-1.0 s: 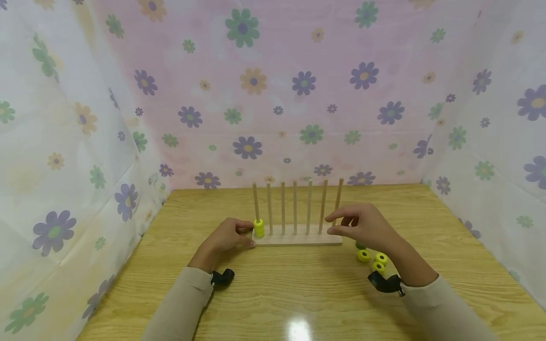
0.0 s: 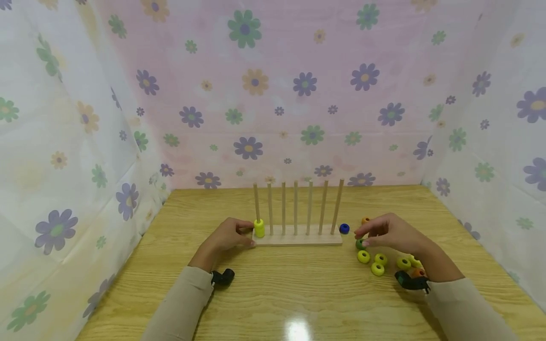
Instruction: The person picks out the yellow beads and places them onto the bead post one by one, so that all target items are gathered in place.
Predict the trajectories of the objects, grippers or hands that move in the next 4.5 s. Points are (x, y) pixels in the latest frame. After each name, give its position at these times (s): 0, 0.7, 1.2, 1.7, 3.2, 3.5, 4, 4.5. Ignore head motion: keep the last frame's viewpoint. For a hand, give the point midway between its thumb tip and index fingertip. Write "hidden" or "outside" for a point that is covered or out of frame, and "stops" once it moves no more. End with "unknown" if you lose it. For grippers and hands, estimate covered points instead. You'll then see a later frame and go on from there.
yellow bead: (381, 260) (381, 260) (380, 259) (380, 259) (378, 255) (378, 254) (378, 252) (377, 248)
right hand: (367, 240) (383, 250) (382, 254) (383, 255) (382, 254) (382, 254) (382, 251) (382, 246)

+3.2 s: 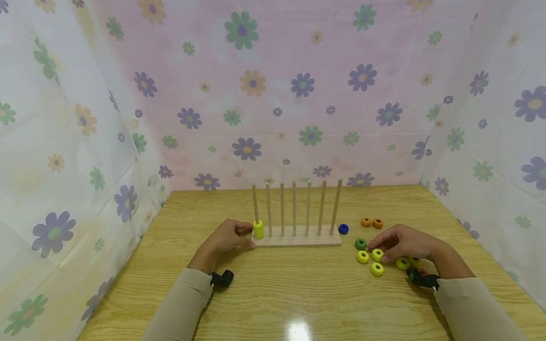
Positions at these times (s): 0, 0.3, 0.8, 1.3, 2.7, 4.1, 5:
yellow bead: (377, 255) (378, 254) (377, 252) (376, 247) (376, 237) (363, 216) (357, 203)
right hand: (381, 254) (382, 254) (382, 251) (381, 246) (382, 236) (369, 215) (362, 204)

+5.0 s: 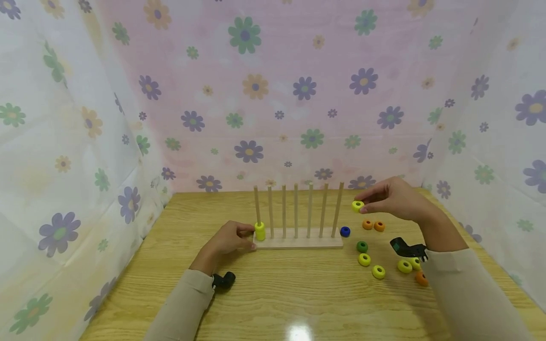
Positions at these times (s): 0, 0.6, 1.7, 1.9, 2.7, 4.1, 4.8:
yellow bead: (358, 206) (353, 201) (341, 192) (339, 191) (326, 188) (306, 186) (291, 184)
right hand: (364, 206) (359, 201) (348, 193) (346, 191) (333, 189) (311, 186) (297, 185)

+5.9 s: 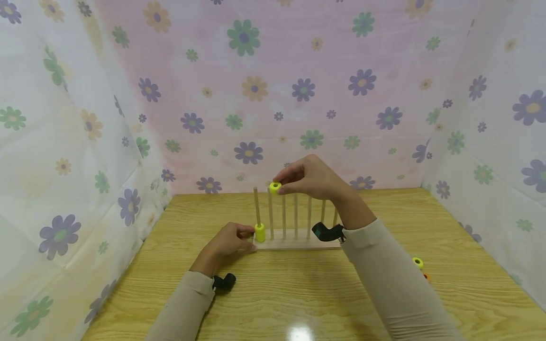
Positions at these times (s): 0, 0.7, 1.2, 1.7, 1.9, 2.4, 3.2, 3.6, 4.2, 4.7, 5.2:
yellow bead: (275, 188) (266, 186) (259, 182) (254, 182) (255, 182) (254, 182) (254, 184) (254, 184) (254, 185) (254, 186) (259, 224)
right hand: (281, 188) (271, 188) (266, 184) (260, 183) stops

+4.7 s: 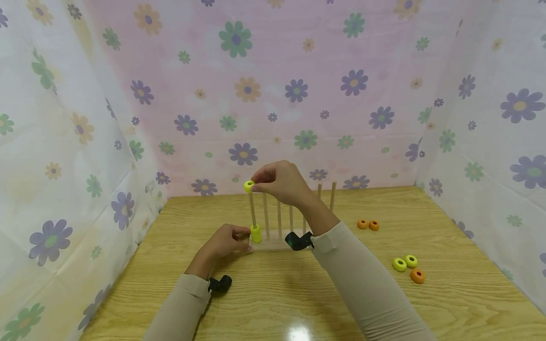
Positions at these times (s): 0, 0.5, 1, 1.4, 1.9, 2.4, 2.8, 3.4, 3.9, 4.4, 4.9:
yellow bead: (249, 187) (255, 224) stops
right hand: (255, 187) (255, 187) (256, 187) (255, 185) (259, 184) (269, 188) (279, 192) (291, 199) (300, 203) (307, 208) (314, 212)

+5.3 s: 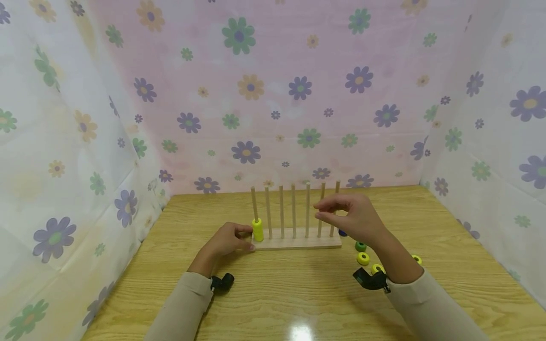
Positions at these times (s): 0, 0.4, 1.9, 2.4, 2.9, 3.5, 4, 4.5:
right hand: (322, 212) (325, 214) (373, 233) (397, 238) (413, 246) (417, 253) stops

